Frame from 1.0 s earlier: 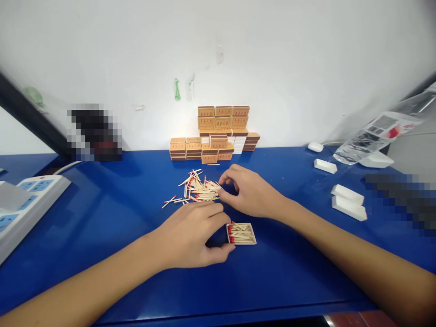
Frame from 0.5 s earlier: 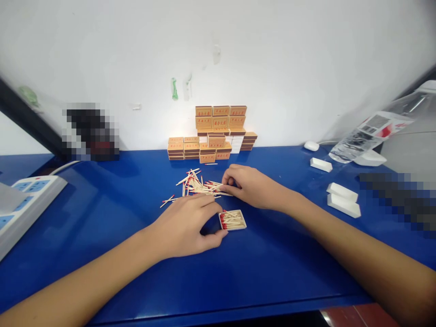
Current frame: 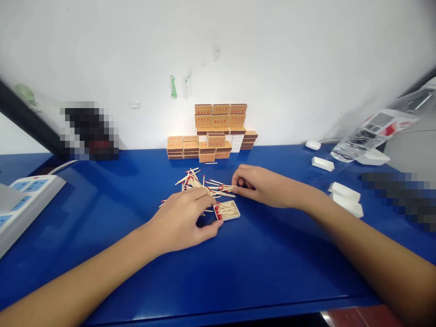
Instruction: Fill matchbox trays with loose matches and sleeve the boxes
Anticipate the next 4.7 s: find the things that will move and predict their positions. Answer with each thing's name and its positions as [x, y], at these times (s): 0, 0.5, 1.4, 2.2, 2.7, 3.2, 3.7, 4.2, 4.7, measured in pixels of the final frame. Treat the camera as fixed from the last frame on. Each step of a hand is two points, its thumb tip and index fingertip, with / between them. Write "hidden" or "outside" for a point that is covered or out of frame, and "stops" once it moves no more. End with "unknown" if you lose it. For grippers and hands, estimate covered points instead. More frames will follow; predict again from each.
small bunch of red-tipped matches: [228, 188] [234, 187] [225, 203] [225, 206] hidden hidden hidden hidden hidden
right hand: [231, 189]/[237, 190] [239, 184]/[243, 189] [231, 204]/[234, 209] [229, 202]/[229, 207] [229, 204]/[223, 211] [228, 206]/[224, 209] [228, 206]/[228, 209] [230, 204]/[227, 209] [228, 210]/[217, 215]

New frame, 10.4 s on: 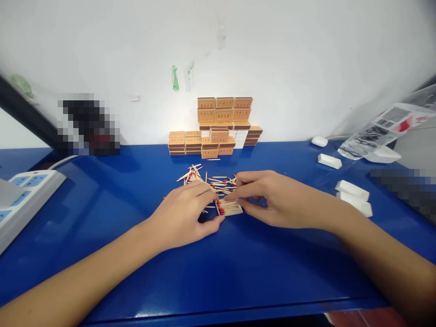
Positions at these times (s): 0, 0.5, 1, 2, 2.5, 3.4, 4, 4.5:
right hand: [243, 203]/[234, 213] [242, 206]/[240, 217] [236, 206]/[232, 211] [238, 202]/[236, 207] [237, 201]/[236, 206] [243, 191]/[250, 193] [252, 178]/[256, 182] [237, 198]/[241, 203]

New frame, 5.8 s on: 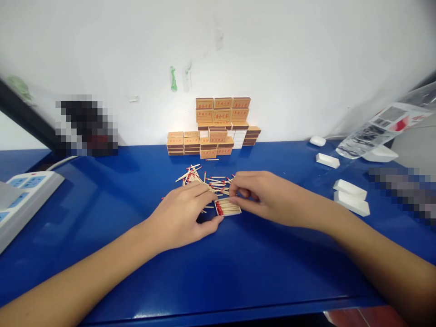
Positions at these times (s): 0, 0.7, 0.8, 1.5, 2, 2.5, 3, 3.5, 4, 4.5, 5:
white matchbox tray with matches: [228, 207] [228, 207] [228, 207] [228, 208] [227, 206] [230, 207] [230, 207] [236, 189] [238, 178] [238, 180] [236, 171]
orange matchbox sleeve: [253, 129] [253, 129] [253, 129] [253, 129] [252, 126] [262, 123] [221, 175] [213, 171] [211, 175] [210, 178] [213, 174]
left hand: [219, 214]/[217, 206] [220, 216]/[216, 206] [220, 215]/[216, 207] [220, 215]/[217, 207] [219, 214]/[217, 204] [219, 203]/[217, 180] [215, 193]/[214, 169] [205, 183]/[208, 158] [203, 183]/[209, 160] [202, 184]/[209, 163] [205, 183]/[211, 164]
right hand: [235, 197]/[239, 202] [248, 182]/[253, 187] [242, 187]/[249, 191] [240, 189]/[246, 194] [251, 125]/[258, 135] [261, 117]/[265, 125] [234, 171]/[240, 182] [240, 200]/[237, 187] [244, 187]/[237, 173] [245, 190]/[235, 173] [238, 179]/[233, 165]

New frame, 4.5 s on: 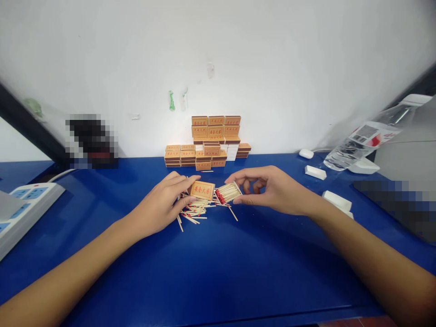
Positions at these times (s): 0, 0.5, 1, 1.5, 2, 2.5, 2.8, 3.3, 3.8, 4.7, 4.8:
white matchbox tray with matches: [228, 193] [226, 184] hidden hidden hidden hidden hidden hidden hidden hidden hidden
orange matchbox sleeve: [202, 191] [204, 187] [209, 185] [192, 169] [171, 147] [185, 144] stops
white matchbox tray: [337, 200] [337, 200] [337, 200] [337, 200] [337, 200] [337, 200] [336, 199] [335, 197] [221, 235] [214, 225] [213, 221]
left hand: [196, 196]/[203, 176] [198, 196]/[205, 177] [200, 193]/[205, 176] [184, 177]/[188, 162] [167, 150]/[169, 145] [184, 146]/[182, 142] [178, 149]/[173, 142] [187, 184]/[188, 183] [219, 246]/[212, 221] [211, 234]/[209, 222] [211, 231]/[209, 217]
right hand: [234, 203]/[226, 186] [227, 192]/[224, 178] [219, 193]/[216, 165] [226, 182]/[224, 161] [235, 183]/[228, 181] [237, 181]/[230, 180] [289, 177]/[285, 177] [318, 194]/[326, 194] [219, 241]/[204, 226] [206, 185]/[213, 189] [213, 184]/[221, 187]

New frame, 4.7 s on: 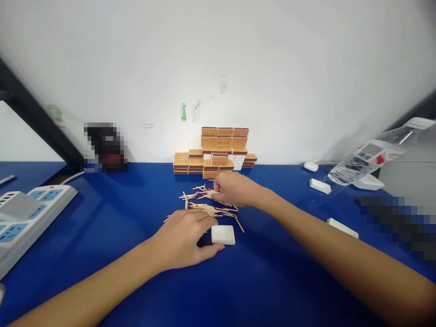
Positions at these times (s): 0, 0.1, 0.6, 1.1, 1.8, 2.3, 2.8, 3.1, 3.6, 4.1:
white matchbox tray: [223, 235] [222, 231] [223, 226] [221, 227] [222, 226] [221, 226] [221, 227] [221, 226] [219, 228] [217, 229]
small bunch of red-tipped matches: [211, 193] [219, 191] [225, 219] [222, 227] [221, 228] [221, 225] [221, 228] [221, 227] [217, 231] [216, 233]
left hand: [220, 244]/[217, 232] [220, 241]/[217, 226] [225, 237]/[218, 220] [222, 237]/[217, 225] [217, 235]/[215, 224] [217, 235]/[216, 223] [217, 235]/[216, 223] [218, 235]/[217, 223] [218, 236]/[217, 228] [218, 237]/[213, 232]
right hand: [214, 194]/[222, 199] [221, 193]/[229, 197] [228, 223]/[234, 224] [221, 232]/[227, 232] [235, 230]/[231, 228] [233, 223]/[234, 229] [232, 225]/[236, 232] [231, 227]/[237, 235] [221, 230]/[218, 232] [220, 234]/[218, 236]

